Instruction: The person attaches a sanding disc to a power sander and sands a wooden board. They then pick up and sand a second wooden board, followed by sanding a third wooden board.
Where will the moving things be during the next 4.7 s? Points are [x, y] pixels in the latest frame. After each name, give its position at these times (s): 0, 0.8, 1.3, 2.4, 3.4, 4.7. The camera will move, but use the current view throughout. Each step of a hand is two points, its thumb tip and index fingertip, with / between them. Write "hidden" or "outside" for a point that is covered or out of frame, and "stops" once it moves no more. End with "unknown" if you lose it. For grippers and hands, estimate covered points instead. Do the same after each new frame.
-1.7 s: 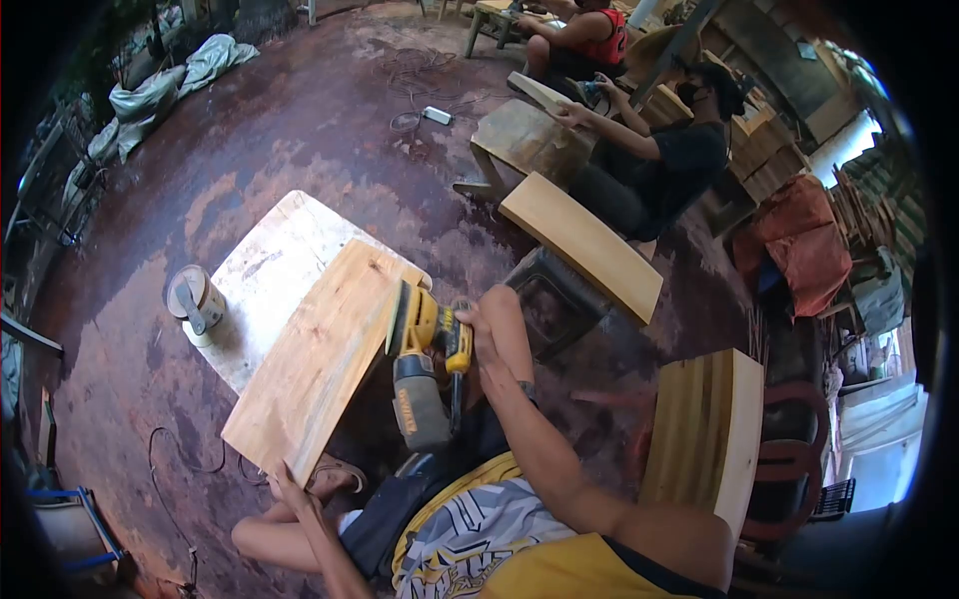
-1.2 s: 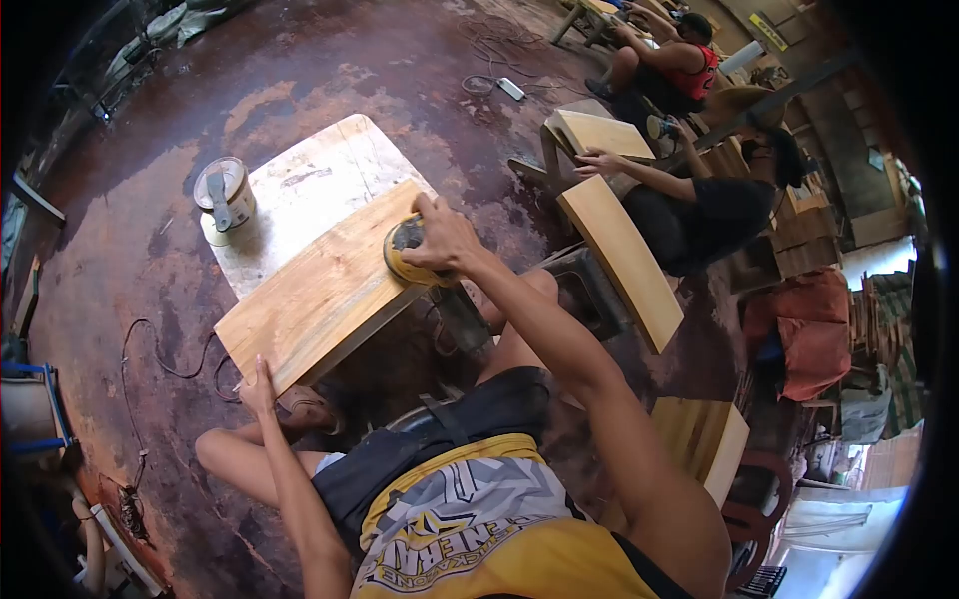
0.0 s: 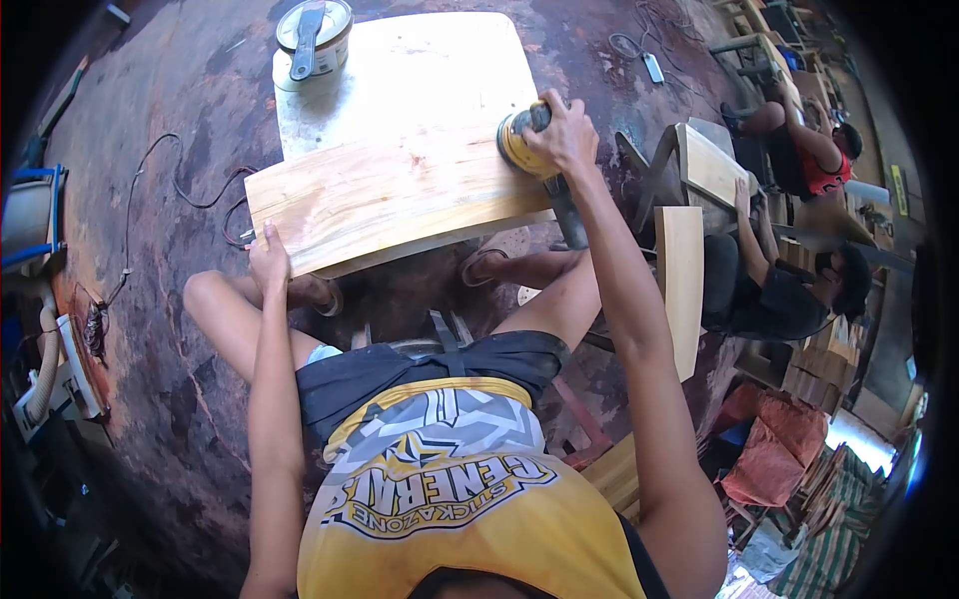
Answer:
yellow and black power sander: [533, 141] [566, 186] [559, 172] [525, 106] [509, 163] [534, 203]
left hand: [269, 216]/[266, 228] [259, 192]/[255, 210] [260, 191]/[256, 208] unknown
right hand: [530, 125]/[544, 98] [567, 169]/[588, 146] [557, 154]/[579, 130] [525, 80]/[549, 59] [508, 142]/[523, 112] [534, 191]/[555, 164]

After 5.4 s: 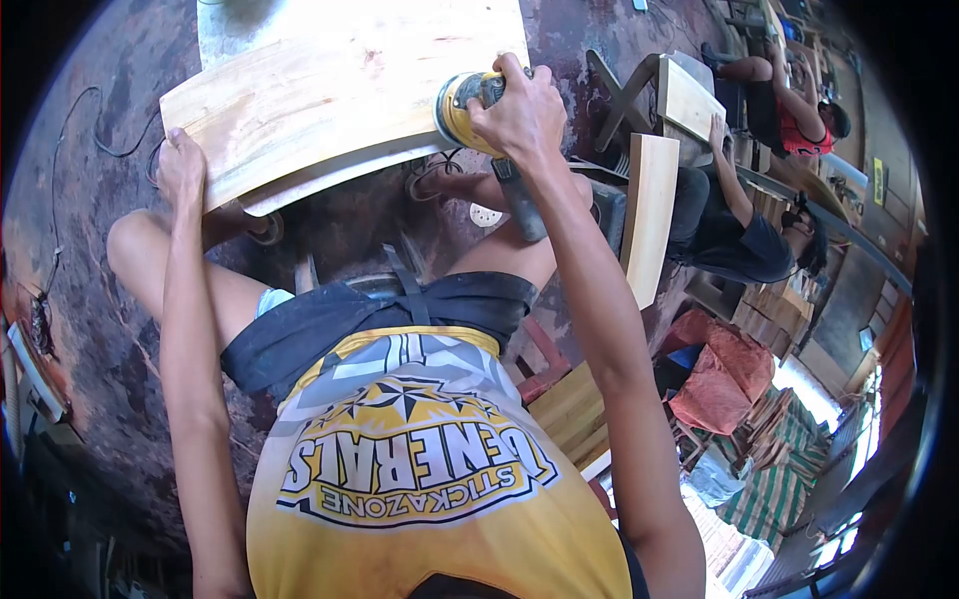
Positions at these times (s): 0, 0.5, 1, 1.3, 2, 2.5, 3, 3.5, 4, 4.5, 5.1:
yellow and black power sander: [478, 114] [425, 107] [385, 96] [374, 106] [434, 61] [385, 83] [457, 32] [477, 17] [382, 18] [341, 23] [473, 9]
light wooden board with knots: [342, 105] [336, 99] [331, 98] [331, 99] [334, 95] [363, 92] [373, 93] [361, 95] stops
left hand: [176, 123]/[176, 136] [176, 124]/[176, 138] [177, 121]/[178, 137] [177, 122]/[177, 136] [188, 112]/[183, 133] [227, 107]/[208, 128] [229, 100]/[206, 131] [234, 106]/[207, 132] [232, 105]/[206, 134] [231, 105]/[206, 134] [230, 102]/[207, 117]
right hand: [477, 100]/[502, 65] [424, 97]/[442, 57] [382, 92]/[393, 50] [373, 101]/[380, 59] [428, 38]/[451, 4] [374, 76]/[387, 29] [453, 10]/outside outside outside outside outside

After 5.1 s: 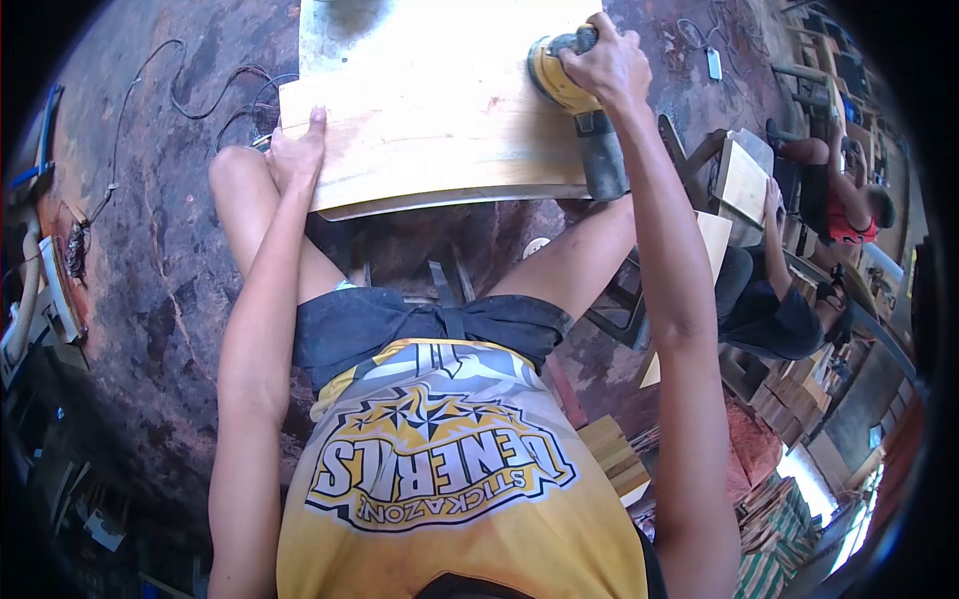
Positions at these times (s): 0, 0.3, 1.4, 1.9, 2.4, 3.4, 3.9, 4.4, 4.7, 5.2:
yellow and black power sander: [568, 70] [575, 88] [429, 166] [467, 166] [373, 204] [321, 210] [323, 191] [313, 175] [301, 174] [321, 169]
light wooden board with knots: [447, 129] [449, 129] [494, 141] [459, 147] [426, 122] [400, 134] stops
left hand: [325, 104]/[298, 111] [323, 105]/[296, 122] [453, 174]/[435, 130] [421, 165]/[427, 119] [266, 171]/[306, 155] [256, 167]/[311, 153] stops
right hand: [566, 46]/[590, 17] [575, 66]/[599, 39] [398, 181]/[418, 130] [460, 172]/[480, 120] [377, 211]/[365, 170] [325, 211]/[312, 174] [322, 189]/[312, 149] [304, 169]/[295, 124] [287, 166]/[276, 121] [312, 160]/[307, 115]

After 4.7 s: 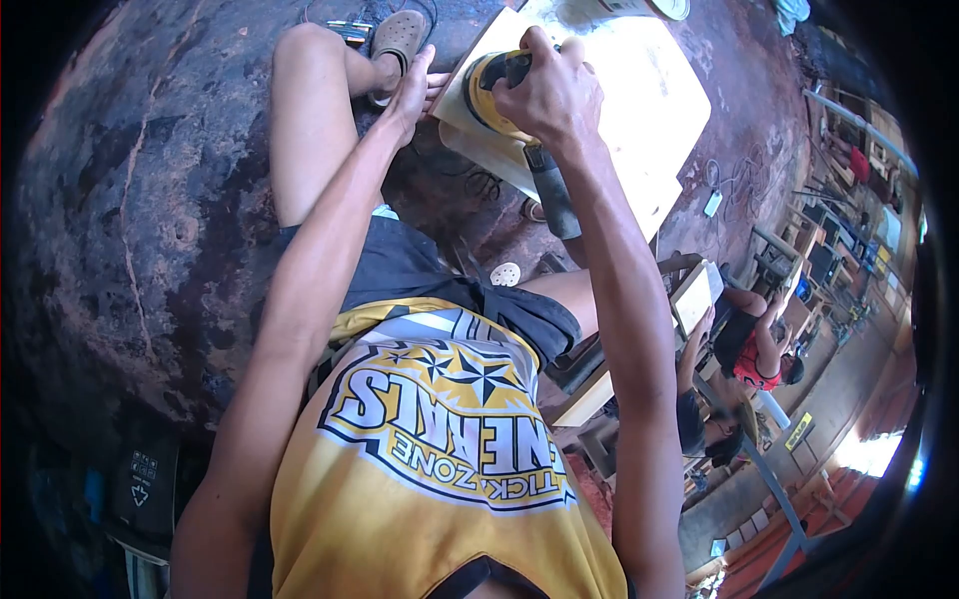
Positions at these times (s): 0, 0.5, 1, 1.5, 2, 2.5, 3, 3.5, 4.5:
yellow and black power sander: [503, 93] [521, 105] [503, 89] [519, 49] [552, 46] [536, 23] [580, 69] [490, 43] [544, 106]
light wooden board with knots: [563, 127] [566, 127] [566, 129] [566, 128] [569, 123] [570, 122] [574, 127] [572, 129] [583, 141]
left hand: [428, 44]/[456, 73] [429, 41]/[458, 73] [435, 41]/[455, 71] [449, 52]/[452, 71] [473, 93]/[468, 79] [469, 95]/[464, 78] [472, 90]/[468, 81] [408, 45]/[453, 77] [473, 50]/[481, 61]
right hand: [504, 77]/[528, 40] [525, 93]/[552, 60] [512, 73]/[533, 39] [533, 22]/[546, 5] [554, 21]/outside outside [591, 46]/[614, 26] [497, 14]/[512, 4] [540, 101]/[566, 74]

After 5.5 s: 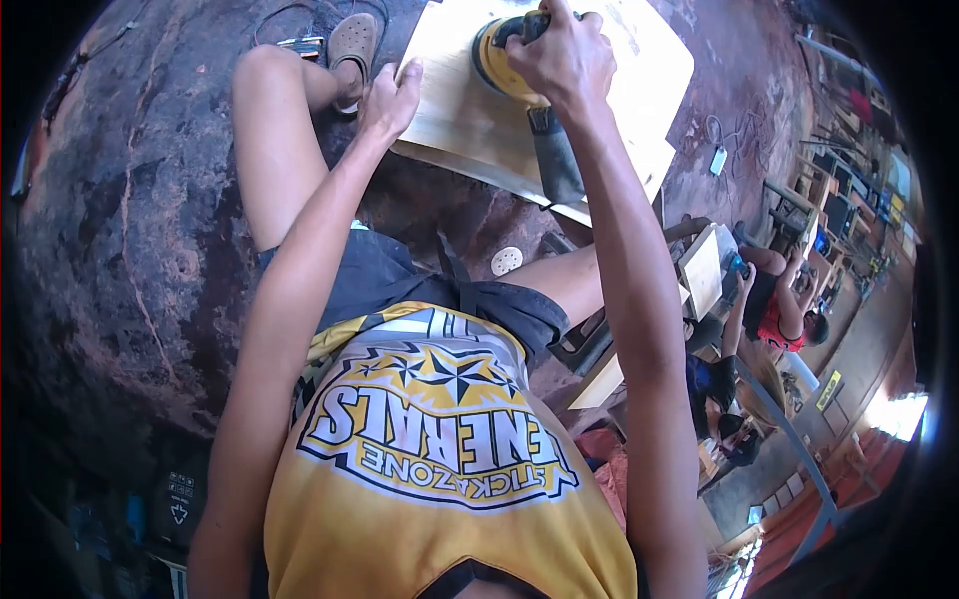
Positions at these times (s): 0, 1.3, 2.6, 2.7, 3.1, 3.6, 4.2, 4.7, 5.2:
yellow and black power sander: [517, 55] [632, 110] [488, 117] [490, 127] [579, 150] [651, 200] [694, 188] [693, 149] [652, 143]
light wooden board with knots: [539, 112] [522, 120] [554, 128] [548, 124] [554, 125] [566, 128] [596, 136] [543, 117] [543, 117]
left hand: [416, 53]/[401, 62] [412, 59]/[395, 68] [472, 153]/[464, 105] [491, 157]/[471, 107] [554, 162]/[559, 117] [607, 195]/[623, 163] [659, 188]/[677, 167] [645, 119]/[643, 97] [624, 132]/[653, 113]
right hand: [529, 29]/[543, 20] [655, 86]/[666, 87] [457, 118]/[479, 78] [462, 122]/[486, 85] [554, 149]/[605, 116] [651, 200]/[657, 198] [705, 186]/[698, 185] [699, 148]/[704, 146] [650, 129]/[678, 121]

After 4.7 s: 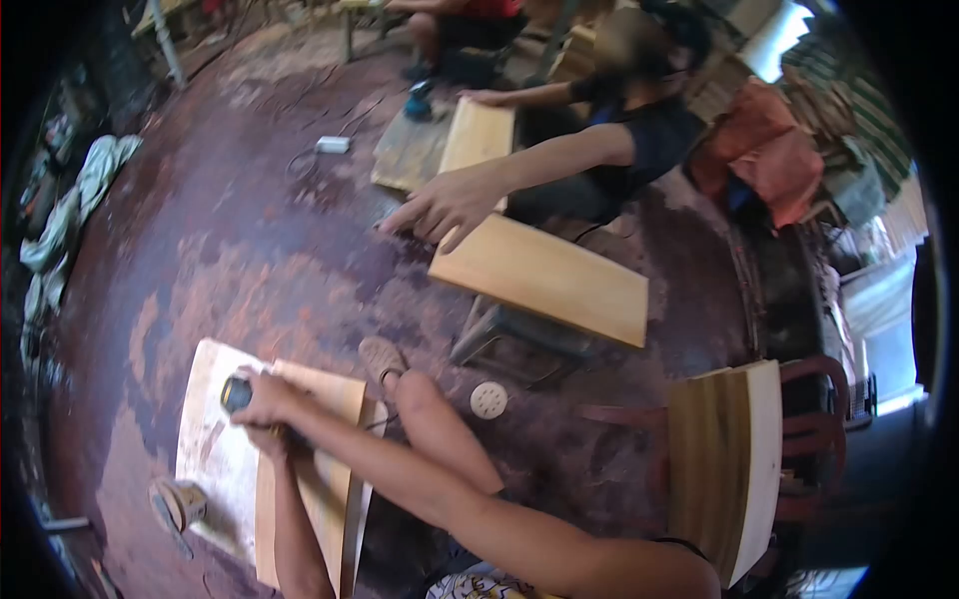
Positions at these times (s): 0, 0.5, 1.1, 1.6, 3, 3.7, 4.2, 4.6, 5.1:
yellow and black power sander: [247, 400] [261, 483] [285, 500] [288, 501] [272, 458] [259, 518] [254, 537] [258, 576] outside
light wooden board with knots: [307, 479] [307, 479] [307, 479] [307, 479] [307, 479] [307, 479] [304, 502] [289, 535] [287, 570]
small can of wood filler: [180, 505] [180, 505] [180, 507] [172, 430] hidden [307, 310] stops
putty knife: [169, 521] [169, 521] [158, 474] [151, 415] hidden hidden hidden hidden hidden
left hand: [265, 402]/[252, 397] [269, 500]/[242, 485] [185, 528]/[172, 506] [179, 436]/[133, 383] [177, 391]/[121, 327] [294, 565]/[265, 566] [270, 569]/[268, 575] [266, 593]/[270, 570] outside/[282, 582]
right hand: [238, 418]/[243, 365] [253, 492]/[232, 462] [267, 529]/[237, 495] [259, 524]/[235, 489] [260, 477]/[231, 448] [249, 517]/[223, 498] [244, 538]/[219, 519] [250, 578]/[227, 564] outside

